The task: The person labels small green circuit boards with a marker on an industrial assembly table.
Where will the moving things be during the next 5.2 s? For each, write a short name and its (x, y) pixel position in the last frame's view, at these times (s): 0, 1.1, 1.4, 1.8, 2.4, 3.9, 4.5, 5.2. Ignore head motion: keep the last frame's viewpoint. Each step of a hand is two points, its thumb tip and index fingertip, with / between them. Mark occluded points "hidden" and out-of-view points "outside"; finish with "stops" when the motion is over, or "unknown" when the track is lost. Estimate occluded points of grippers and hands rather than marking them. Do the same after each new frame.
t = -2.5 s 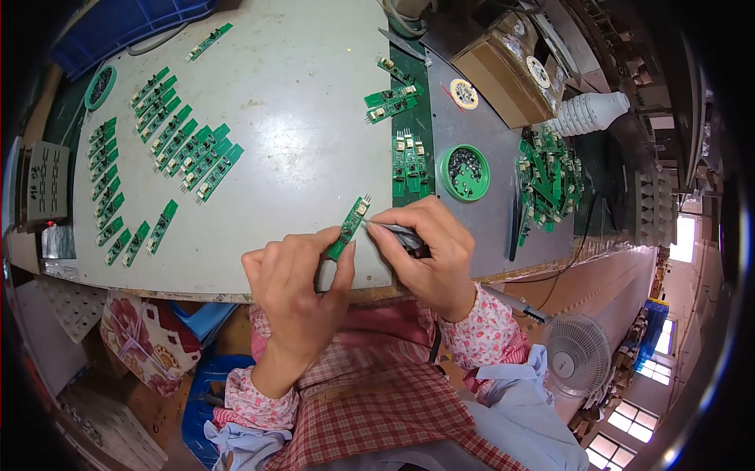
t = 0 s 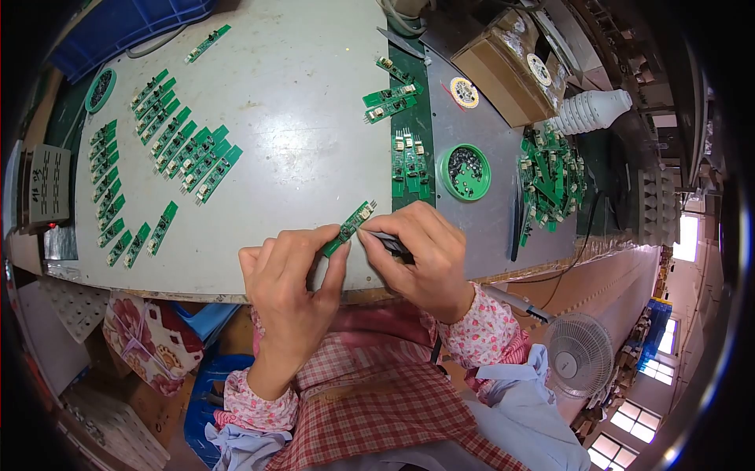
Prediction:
gray pointed marking tool: (388, 241) (388, 242) (401, 237) (439, 238) (457, 218) (410, 220) (407, 236) (389, 238)
right hand: (367, 235)/(373, 228) (367, 236)/(376, 229) (378, 231)/(386, 224) (410, 231)/(419, 220) (438, 215)/(441, 196) (391, 220)/(397, 209) (383, 230)/(392, 220) (371, 229)/(373, 218)

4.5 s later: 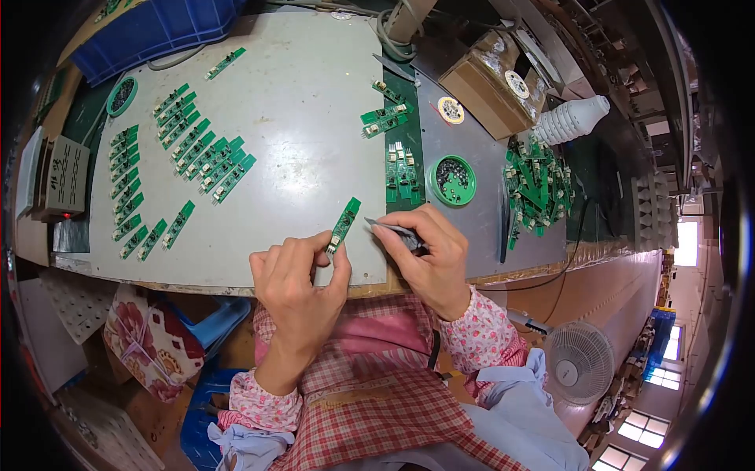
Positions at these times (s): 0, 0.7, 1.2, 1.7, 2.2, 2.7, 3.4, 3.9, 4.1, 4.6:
small green circuit board: (343, 225) (343, 224) (344, 223) (343, 223) (343, 223) (342, 224) (344, 224) (345, 226) (333, 220) (239, 120)
gray pointed marking tool: (399, 234) (383, 236) (382, 234) (381, 235) (384, 235) (382, 237) (387, 236) (428, 223) (430, 218) (436, 220)
right hand: (378, 230)/(386, 220) (367, 230)/(369, 218) (365, 227)/(364, 217) (366, 228)/(365, 217) (367, 230)/(368, 219) (367, 230)/(369, 220) (368, 229)/(373, 219) (405, 216)/(409, 207) (408, 213)/(411, 205) (412, 212)/(413, 206)

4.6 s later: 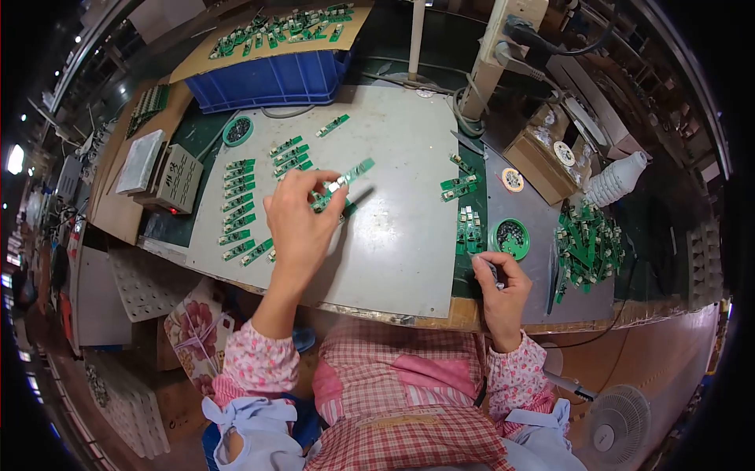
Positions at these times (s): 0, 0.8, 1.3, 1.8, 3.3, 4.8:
small green circuit board: (350, 175) (340, 150) (335, 138) stops
small green circuit board: (460, 191) (460, 191) (447, 202) (426, 252) (426, 267) (425, 268)
gray pointed marking tool: (492, 270) (525, 288) (533, 294) (493, 274) (454, 277) (453, 279)
left hand: (341, 192)/(333, 179) (373, 156)/(361, 146) (431, 213)/(423, 205) (408, 262)/(403, 253) (417, 289)/(415, 269) (416, 291)/(413, 271)
right hand: (474, 262)/(475, 257) (511, 287)/(516, 273) (524, 293)/(523, 285) (484, 277)/(481, 268) (440, 273)/(443, 263) (440, 273)/(443, 268)

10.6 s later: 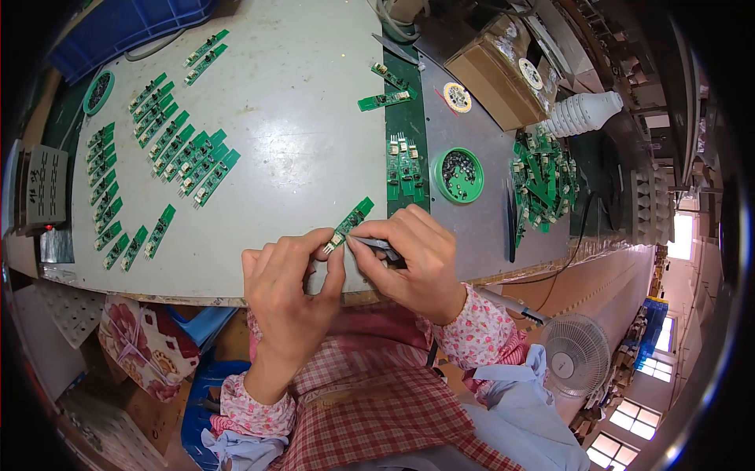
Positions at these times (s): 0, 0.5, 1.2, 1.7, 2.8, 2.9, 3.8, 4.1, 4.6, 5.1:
small green circuit board: (350, 224) (350, 224) (350, 224) (350, 223) (354, 228) (354, 233) (356, 235) (356, 235) (356, 236) (331, 189)
gray pointed marking tool: (377, 245) (379, 244) (379, 245) hidden (415, 234) (430, 232) (389, 256) (386, 256) (384, 256) (461, 231)

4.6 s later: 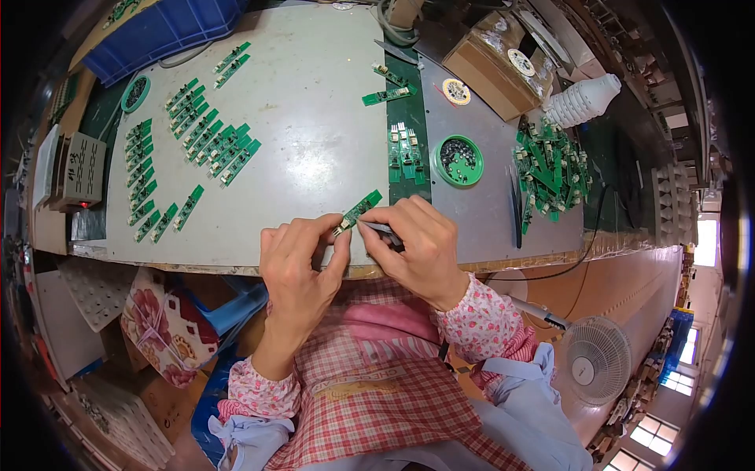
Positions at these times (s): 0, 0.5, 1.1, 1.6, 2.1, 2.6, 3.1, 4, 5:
small green circuit board: (359, 212) (334, 168) (251, 70) stops
small green circuit board: (386, 95) (386, 95) (386, 95) (386, 96) (345, 188) (352, 213) stops
gray pointed marking tool: (385, 231) (457, 208) (472, 210) (483, 210) (464, 211) (425, 203) (421, 205) (396, 217) (395, 214)
left hand: (341, 235)/(339, 220) (317, 192)/(310, 174) (236, 85)/(226, 83) (374, 99)/(366, 87) (329, 201)/(322, 191) (336, 229)/(331, 219) (339, 229)/(333, 210) stops
right hand: (365, 226)/(370, 219) (426, 201)/(433, 193) (446, 197)/(450, 191) (472, 206)/(486, 181) (454, 214)/(451, 203) (414, 210)/(411, 201) (402, 206)/(403, 201) (371, 212)/(375, 202) (372, 210)/(376, 198)

